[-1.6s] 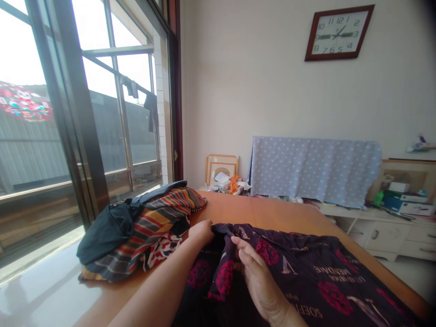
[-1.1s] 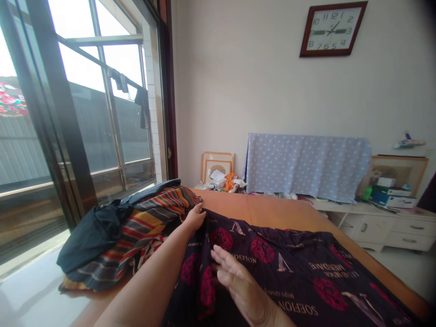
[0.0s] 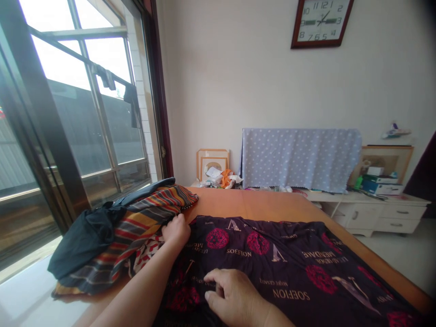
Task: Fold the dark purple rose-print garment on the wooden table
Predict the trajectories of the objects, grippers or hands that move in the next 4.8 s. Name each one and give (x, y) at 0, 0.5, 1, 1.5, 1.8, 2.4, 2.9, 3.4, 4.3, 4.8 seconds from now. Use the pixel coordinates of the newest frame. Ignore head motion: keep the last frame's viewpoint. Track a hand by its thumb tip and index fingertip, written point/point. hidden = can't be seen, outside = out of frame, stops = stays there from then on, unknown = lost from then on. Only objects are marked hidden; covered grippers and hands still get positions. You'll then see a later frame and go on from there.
dark purple rose-print garment: (271, 272) (272, 278) (276, 289) (272, 282) (271, 282) (273, 278) (270, 274) (272, 273) (279, 275) (283, 276)
left hand: (186, 225)/(185, 224) (192, 228)/(191, 233) (196, 248)/(184, 259) (188, 248)/(184, 254) (183, 260)/(181, 261) (183, 244)/(183, 249) (193, 227)/(193, 223) (192, 215)/(190, 216) (224, 231)/(221, 231) (240, 244)/(234, 240)
right hand: (212, 297)/(204, 285) (219, 289)/(214, 291) (213, 315)/(220, 313) (221, 316)/(215, 320) outside (218, 313)/(206, 298) (214, 312)/(207, 294) (214, 310)/(208, 293) (230, 268)/(223, 261) (258, 238)/(257, 226)

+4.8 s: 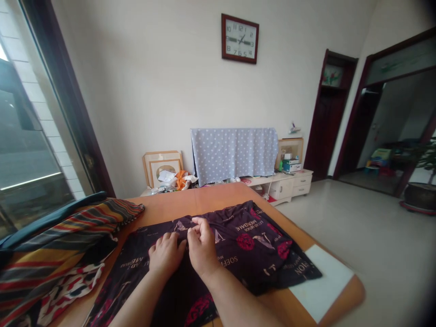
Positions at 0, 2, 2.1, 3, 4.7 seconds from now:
dark purple rose-print garment: (218, 254) (207, 260) stops
left hand: (184, 242)/(180, 240) (187, 227)/(184, 222) (187, 226)/(184, 221) (193, 225)/(184, 219) (196, 226)/(189, 220)

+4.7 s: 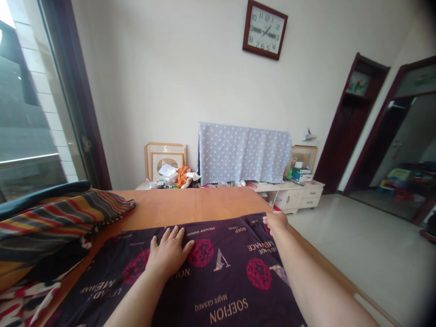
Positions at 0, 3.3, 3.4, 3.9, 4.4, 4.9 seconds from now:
right hand: (266, 214)/(267, 214) (277, 231)/(280, 233) unknown

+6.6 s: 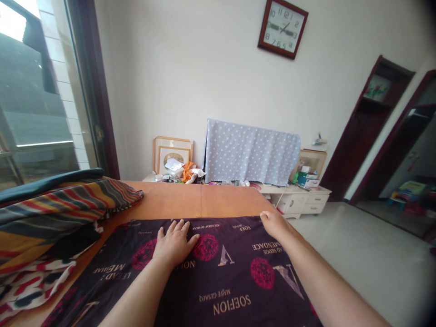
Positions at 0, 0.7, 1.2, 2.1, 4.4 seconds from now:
dark purple rose-print garment: (208, 282) (210, 276) (211, 296) (215, 326) (208, 301)
left hand: (199, 235)/(191, 223) (165, 215)/(170, 219) (104, 237)/(126, 239) outside outside
right hand: (263, 215)/(262, 216) (259, 238)/(261, 229) (254, 258)/(252, 246) outside/(257, 305) unknown

